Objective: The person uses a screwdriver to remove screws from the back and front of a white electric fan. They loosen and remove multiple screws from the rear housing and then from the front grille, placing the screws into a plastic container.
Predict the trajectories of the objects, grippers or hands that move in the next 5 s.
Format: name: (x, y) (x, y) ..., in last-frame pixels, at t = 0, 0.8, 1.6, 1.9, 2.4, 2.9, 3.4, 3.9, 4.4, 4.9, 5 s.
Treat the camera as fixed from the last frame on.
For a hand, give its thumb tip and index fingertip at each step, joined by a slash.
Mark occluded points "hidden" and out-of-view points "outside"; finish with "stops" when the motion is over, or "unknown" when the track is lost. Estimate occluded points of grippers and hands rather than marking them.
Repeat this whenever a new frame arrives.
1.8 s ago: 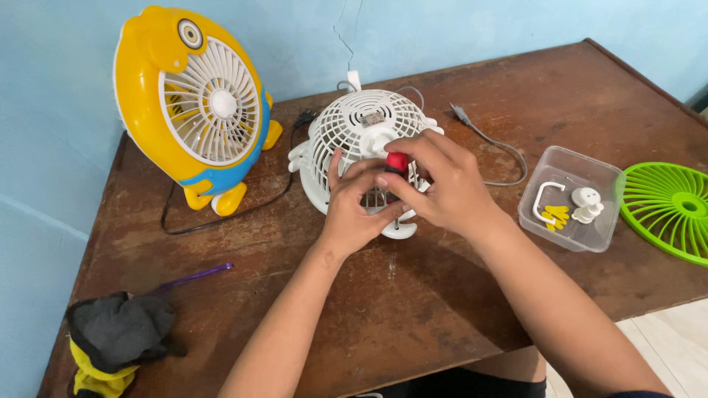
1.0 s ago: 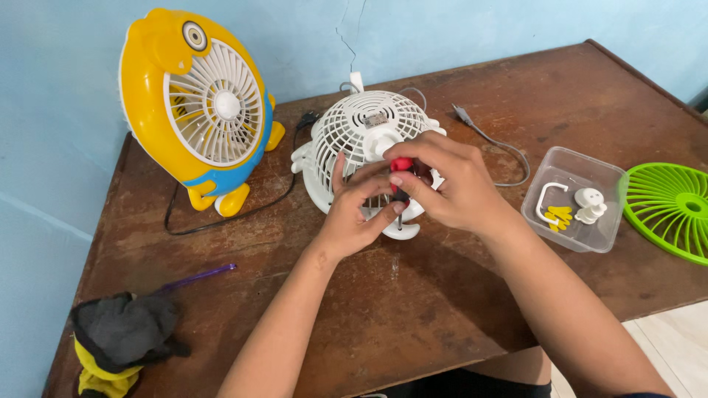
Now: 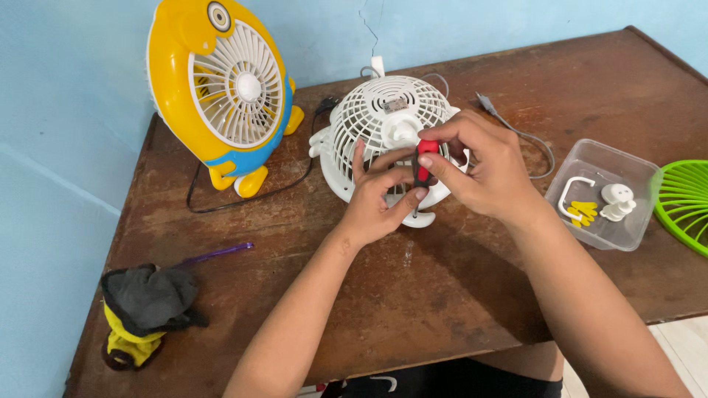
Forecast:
left hand: (425, 194)/(422, 184) (420, 196)/(422, 185) (421, 193)/(424, 185) (433, 195)/(421, 168) (427, 195)/(421, 185) (425, 193)/(421, 163) (433, 197)/(420, 162) (424, 193)/(417, 169) (427, 193)/(410, 167) (423, 194)/(416, 185) (423, 194)/(417, 184)
right hand: (423, 159)/(426, 139) (424, 159)/(422, 135) (422, 162)/(420, 139) (411, 155)/(434, 139) (420, 158)/(418, 142) (408, 152)/(432, 142) (415, 159)/(428, 144) (433, 159)/(422, 140) (409, 165)/(418, 146) (426, 161)/(417, 147) (425, 160)/(417, 146)

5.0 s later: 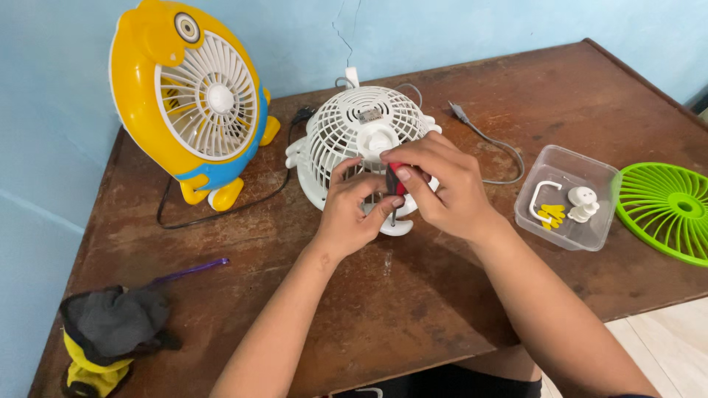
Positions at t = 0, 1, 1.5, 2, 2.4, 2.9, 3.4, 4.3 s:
left hand: (400, 202)/(394, 192) (403, 198)/(399, 184) (397, 200)/(389, 191) (404, 203)/(391, 179) (397, 201)/(393, 183) (406, 201)/(393, 177) (397, 200)/(398, 182) (397, 203)/(399, 183)
right hand: (400, 169)/(392, 155) (398, 167)/(402, 150) (407, 167)/(395, 140) (391, 165)/(400, 144) (408, 164)/(398, 142) (389, 162)/(407, 145) (396, 168)/(398, 151) (399, 168)/(398, 150)

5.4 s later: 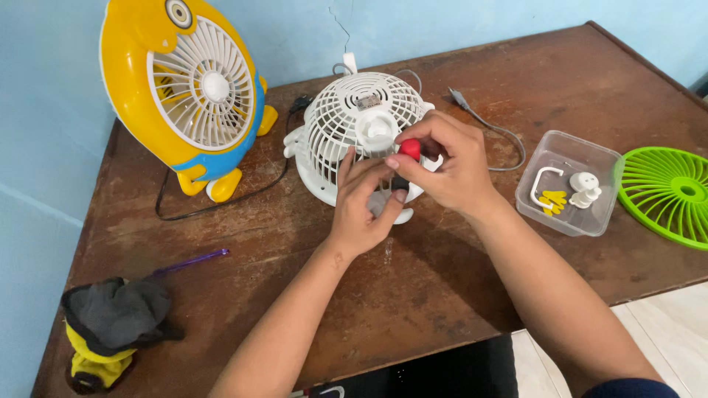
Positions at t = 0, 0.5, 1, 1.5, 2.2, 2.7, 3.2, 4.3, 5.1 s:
red and black screwdriver: (403, 175) (402, 176) (401, 175) (387, 173) (396, 176) (397, 177) (400, 175) stops
left hand: (401, 195)/(397, 172) (404, 197)/(409, 188) (408, 196)/(395, 178) (393, 193)/(394, 168) (402, 194)/(401, 169) (402, 199)/(401, 179) (401, 197)/(396, 175) (400, 192)/(400, 178) (401, 194)/(403, 181)
right hand: (393, 158)/(407, 145) (409, 158)/(395, 146) (387, 157)/(402, 145) (391, 163)/(384, 140) (390, 163)/(385, 146) (391, 167)/(384, 143) (378, 162)/(393, 144) (398, 159)/(394, 142) (401, 165)/(389, 139)

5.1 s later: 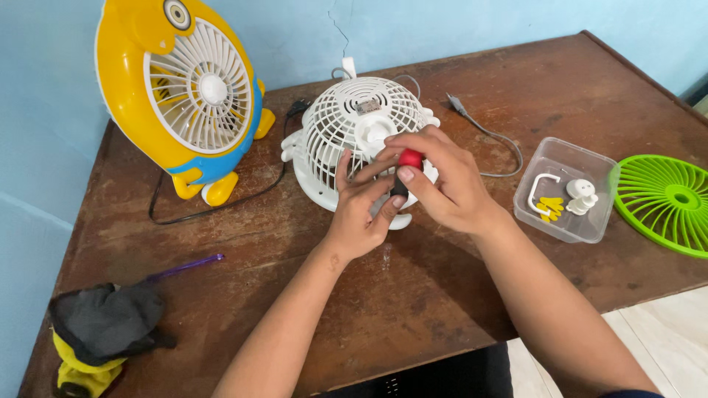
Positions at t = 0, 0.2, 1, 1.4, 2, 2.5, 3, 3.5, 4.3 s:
left hand: (402, 199)/(403, 185) (398, 194)/(403, 183) (397, 198)/(405, 190) (405, 198)/(396, 175) (409, 201)/(402, 173) (401, 194)/(378, 146) (408, 198)/(402, 145) (404, 198)/(400, 141) (411, 199)/(396, 189)
right hand: (404, 169)/(392, 142) (398, 171)/(397, 147) (405, 166)/(403, 143) (391, 162)/(406, 148) (389, 163)/(396, 148) (432, 168)/(436, 147) (403, 236)/(408, 218) (435, 166)/(425, 156) (389, 151)/(405, 143)

